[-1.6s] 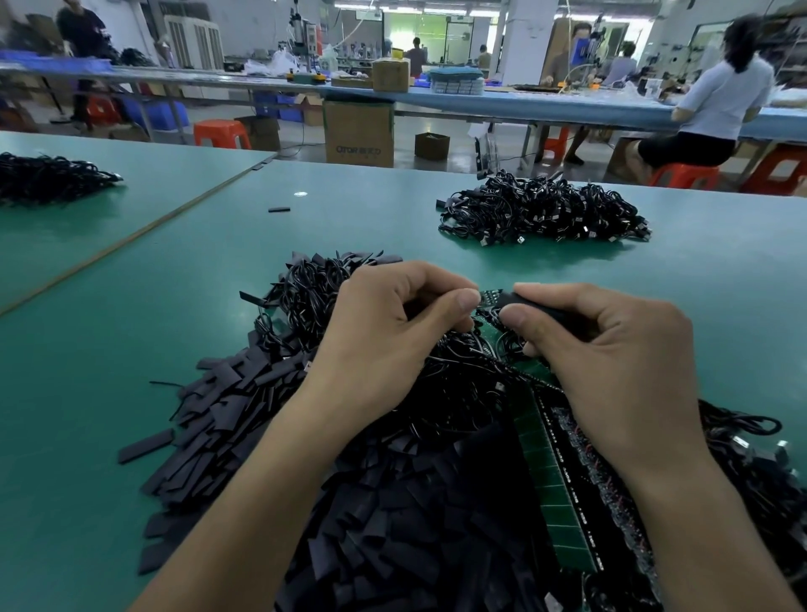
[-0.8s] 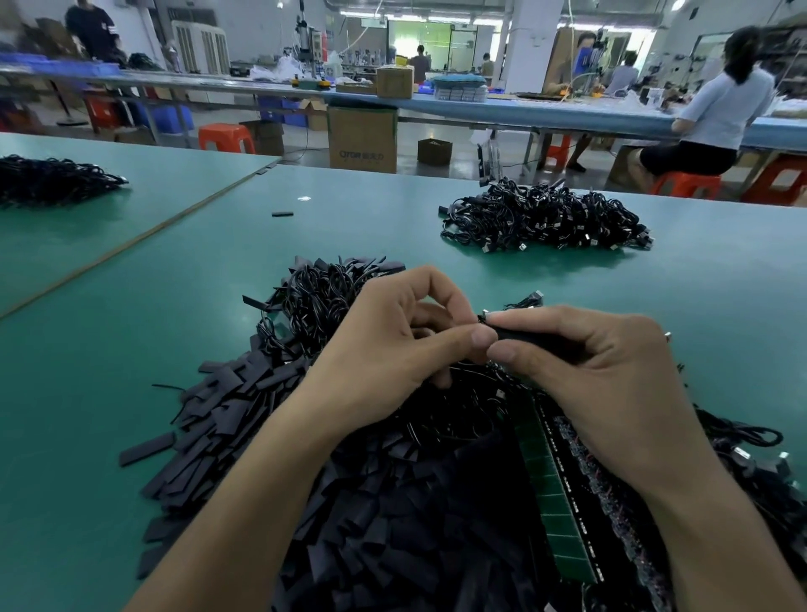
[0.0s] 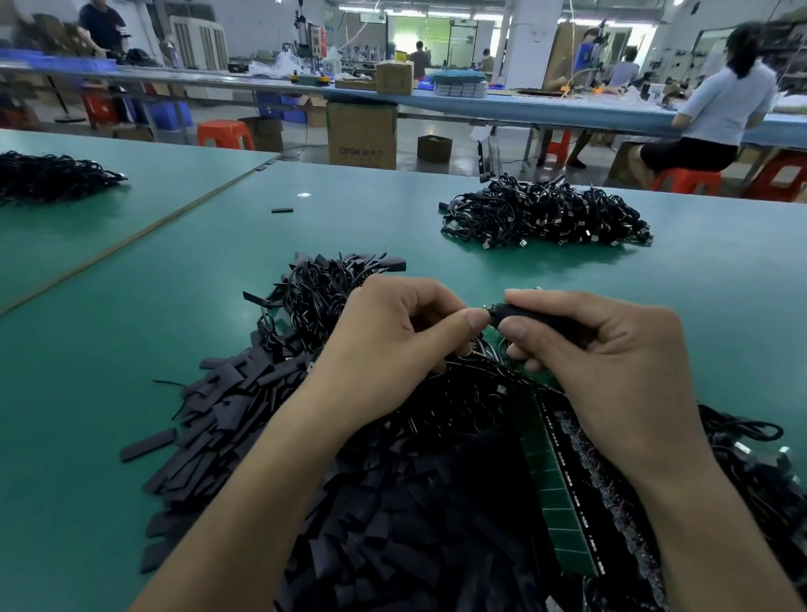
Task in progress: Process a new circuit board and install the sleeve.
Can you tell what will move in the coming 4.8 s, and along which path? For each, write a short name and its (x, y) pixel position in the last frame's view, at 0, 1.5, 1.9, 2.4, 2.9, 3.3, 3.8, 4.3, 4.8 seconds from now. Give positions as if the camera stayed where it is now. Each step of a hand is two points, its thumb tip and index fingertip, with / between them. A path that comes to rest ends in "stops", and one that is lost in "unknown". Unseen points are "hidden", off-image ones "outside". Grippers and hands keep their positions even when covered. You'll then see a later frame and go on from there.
black cable with small circuit board: (487, 313) (495, 305) (500, 307) (500, 301) (510, 304) (510, 300) (489, 331) (374, 250) (378, 271)
black heat-shrink sleeve: (532, 319) (526, 274) (528, 272) (525, 268) (548, 279) (544, 270) (575, 275) (340, 210) (331, 230)
green circuit board strip: (527, 377) (527, 377) (527, 377) (527, 377) (527, 377) (527, 377) (527, 377) (527, 377) (518, 357)
left hand: (483, 314)/(471, 340) (488, 314)/(498, 329) (487, 309)/(492, 331) (496, 308)/(503, 328) (508, 308)/(512, 332) (505, 307)/(516, 335) (525, 358)/(511, 350) (397, 248)/(363, 232) (411, 271)/(387, 254)
right hand: (505, 323)/(506, 292) (524, 275)/(552, 242) (522, 282)/(551, 228) (516, 275)/(547, 219) (519, 273)/(555, 251) (519, 274)/(557, 231) (551, 268)/(599, 244) (453, 365)/(462, 311) (488, 366)/(503, 365)

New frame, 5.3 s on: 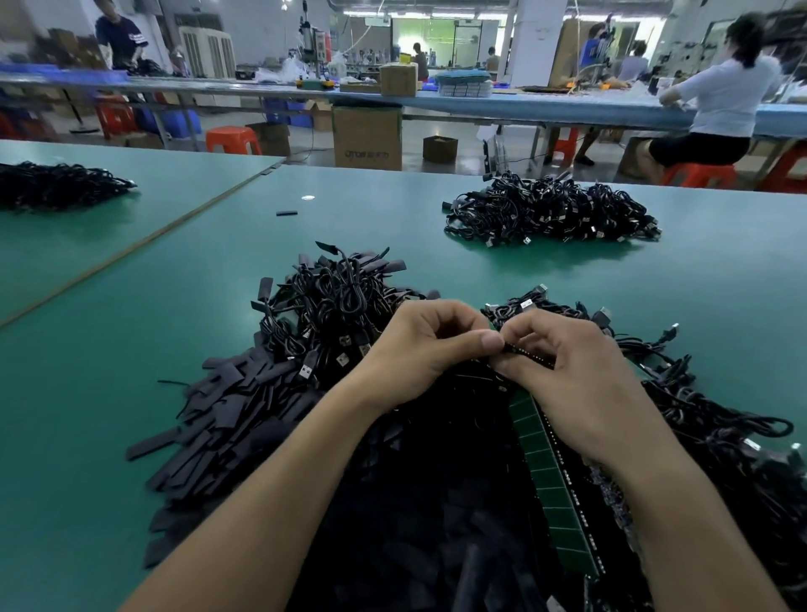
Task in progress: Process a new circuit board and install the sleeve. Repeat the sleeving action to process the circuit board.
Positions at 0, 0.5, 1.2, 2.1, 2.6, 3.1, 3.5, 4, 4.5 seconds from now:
green circuit board strip: (520, 352) (520, 345) (508, 361) (491, 374) stops
black cable with small circuit board: (492, 350) (494, 337) (396, 263) (376, 249) (415, 256) (427, 270) (422, 274) (436, 296) (399, 273)
black heat-shrink sleeve: hidden hidden hidden hidden (424, 401) (454, 367) (481, 341) (490, 322) (457, 358)
left hand: (499, 340)/(490, 343) (508, 318)/(503, 338) (398, 194)/(394, 209) (367, 264)/(373, 211) (397, 258)/(414, 244) (411, 266)/(426, 263) (453, 295)/(436, 288) (455, 317)/(454, 322) (418, 286)/(421, 297)
right hand: (484, 358)/(492, 353) (487, 355)/(487, 337) (471, 375)/(480, 345) (396, 458)/(396, 441) (418, 388)/(416, 395) (455, 378)/(450, 379) (460, 341)/(444, 342) (472, 317)/(461, 323) (428, 347)/(444, 374)

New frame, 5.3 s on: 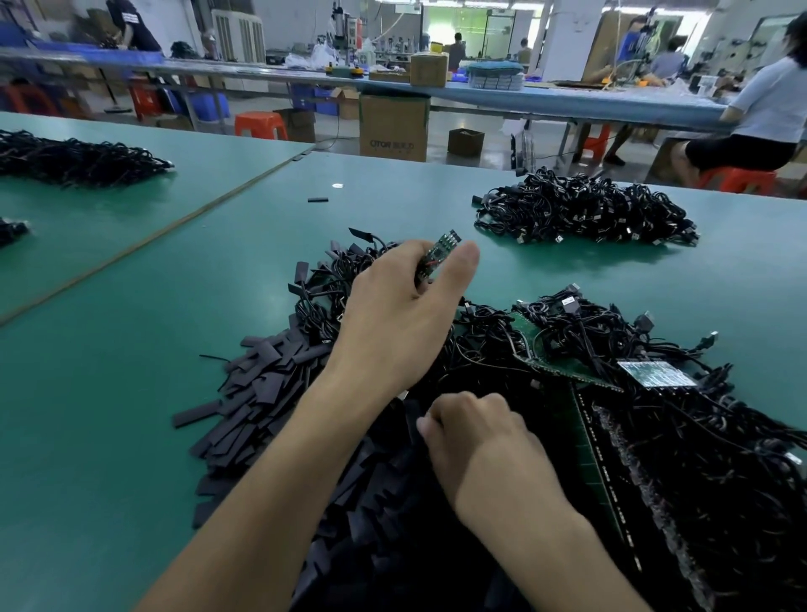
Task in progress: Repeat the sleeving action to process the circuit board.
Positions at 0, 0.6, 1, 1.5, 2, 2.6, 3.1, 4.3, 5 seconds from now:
black cable with small circuit board: (439, 251) (453, 283) (460, 257) (478, 269) (512, 286) (511, 289) (484, 242) (460, 224) (492, 257)
black heat-shrink sleeve: hidden hidden hidden (477, 336) (570, 298) (569, 303) (548, 321) hidden hidden
left hand: (472, 237)/(464, 272) (450, 221)/(440, 291) (440, 255)/(462, 248) (467, 270)/(471, 271) (505, 288)/(510, 279) (503, 294)/(511, 269) (475, 252)/(475, 247) (450, 232)/(452, 234) (479, 265)/(479, 261)
right hand: (414, 410)/(427, 425) (425, 409)/(444, 444) (447, 364)/(447, 376) (477, 347)/(450, 315) (556, 299)/(568, 265) (550, 308)/(560, 272) (521, 323)/(529, 304) (406, 452)/(391, 444) (538, 296)/(550, 300)

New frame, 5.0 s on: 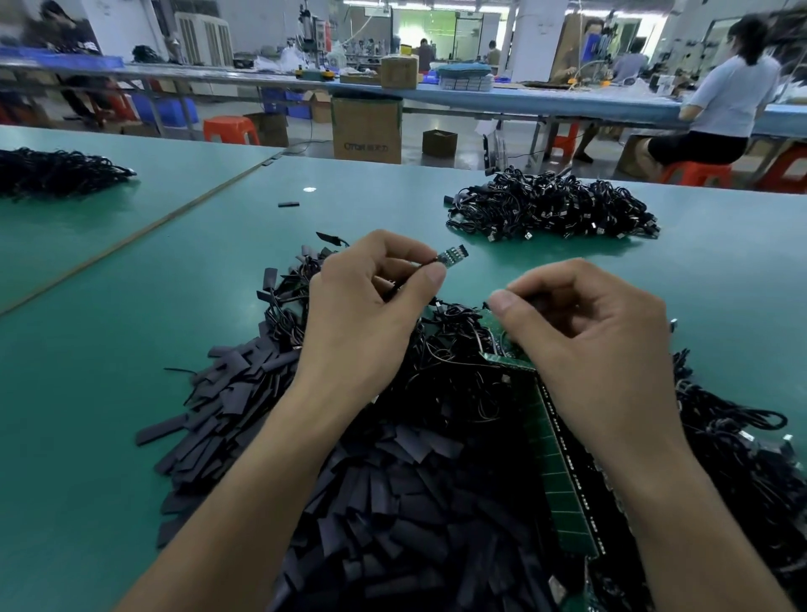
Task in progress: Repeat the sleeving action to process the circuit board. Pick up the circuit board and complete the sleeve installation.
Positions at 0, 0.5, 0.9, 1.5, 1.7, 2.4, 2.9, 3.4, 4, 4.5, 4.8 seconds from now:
black cable with small circuit board: (450, 256) (477, 285) (486, 293) (484, 304) (483, 303) (484, 319) (484, 313) (455, 310) (479, 310) stops
black heat-shrink sleeve: (527, 302) (534, 293) (543, 300) (537, 312) (534, 311) (532, 326) (526, 321) stops
left hand: (439, 265)/(438, 261) (466, 295)/(463, 284) (475, 303)/(472, 288) (468, 303)/(473, 292) (467, 300)/(471, 291) (474, 318)/(478, 306) (478, 318)/(478, 306) (486, 315)/(449, 316) (475, 307)/(468, 328) (469, 313)/(474, 326) (474, 320)/(474, 328)
right hand: (494, 293)/(505, 297) (511, 297)/(525, 266) (518, 295)/(527, 272) (512, 314)/(514, 289) (510, 318)/(514, 289) (504, 337)/(501, 296) (501, 329)/(500, 300) (488, 320)/(494, 301) (488, 316)/(496, 291) (496, 316)/(501, 295) (504, 311)/(504, 300)

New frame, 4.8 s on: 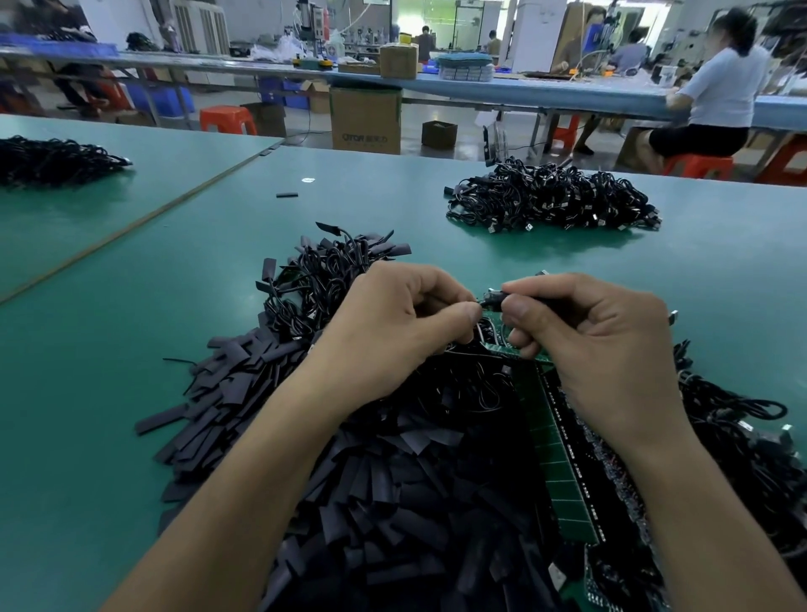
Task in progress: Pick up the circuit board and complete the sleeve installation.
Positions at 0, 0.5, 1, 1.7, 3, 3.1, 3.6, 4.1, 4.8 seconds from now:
green circuit board strip: (508, 346) (508, 346) (508, 346) (508, 346) (508, 346) (508, 346) (519, 339) (533, 318) (536, 326)
black cable with small circuit board: (482, 304) (482, 306) (472, 306) (468, 295) (445, 294) (410, 262) (351, 251) (350, 262) (350, 262)
black heat-shrink sleeve: (530, 303) (529, 309) (515, 312) (497, 272) (544, 264) (483, 191) hidden hidden hidden
black cable with small circuit board: hidden hidden hidden hidden hidden hidden hidden (494, 300) (491, 318)
left hand: (475, 309)/(475, 317) (471, 306)/(471, 321) (470, 311)/(472, 324) (477, 302)/(472, 316) (466, 326)/(447, 280) (441, 287)/(408, 257) (360, 240)/(322, 220) (502, 313)/(485, 314) (509, 322)/(492, 331)
right hand: (506, 300)/(506, 288) (488, 313)/(497, 289) (473, 316)/(483, 288) (490, 275)/(522, 232) (559, 255)/(588, 239) (532, 271)/(554, 239) (506, 348)/(484, 334) (490, 323)/(498, 314) (489, 339)/(487, 337)

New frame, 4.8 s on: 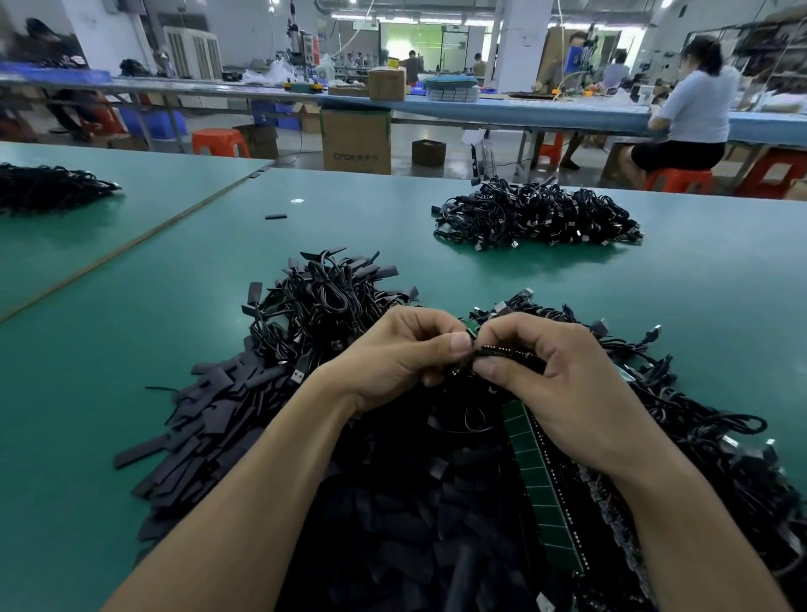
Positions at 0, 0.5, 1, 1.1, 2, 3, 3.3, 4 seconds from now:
green circuit board strip: (511, 353) (487, 343) (486, 360) stops
black cable with small circuit board: (469, 343) (314, 155) (358, 244) (357, 235) (360, 235) (425, 273) (452, 287) (452, 301)
black heat-shrink sleeve: hidden hidden hidden hidden hidden (494, 299) (510, 295) (500, 308)
left hand: (486, 348)/(472, 355) (328, 160)/(355, 187) (346, 246)/(354, 216) (345, 243)/(350, 248) (346, 234)/(354, 242) (398, 273)/(421, 257) (430, 284)/(450, 280) (433, 295)/(456, 293)
right hand: (470, 363)/(468, 362) (493, 355)/(502, 353) (409, 386)/(387, 377) (399, 415)/(377, 398) (309, 478)/(308, 451) (465, 308)/(477, 270) (487, 296)/(498, 263) (471, 314)/(481, 273)

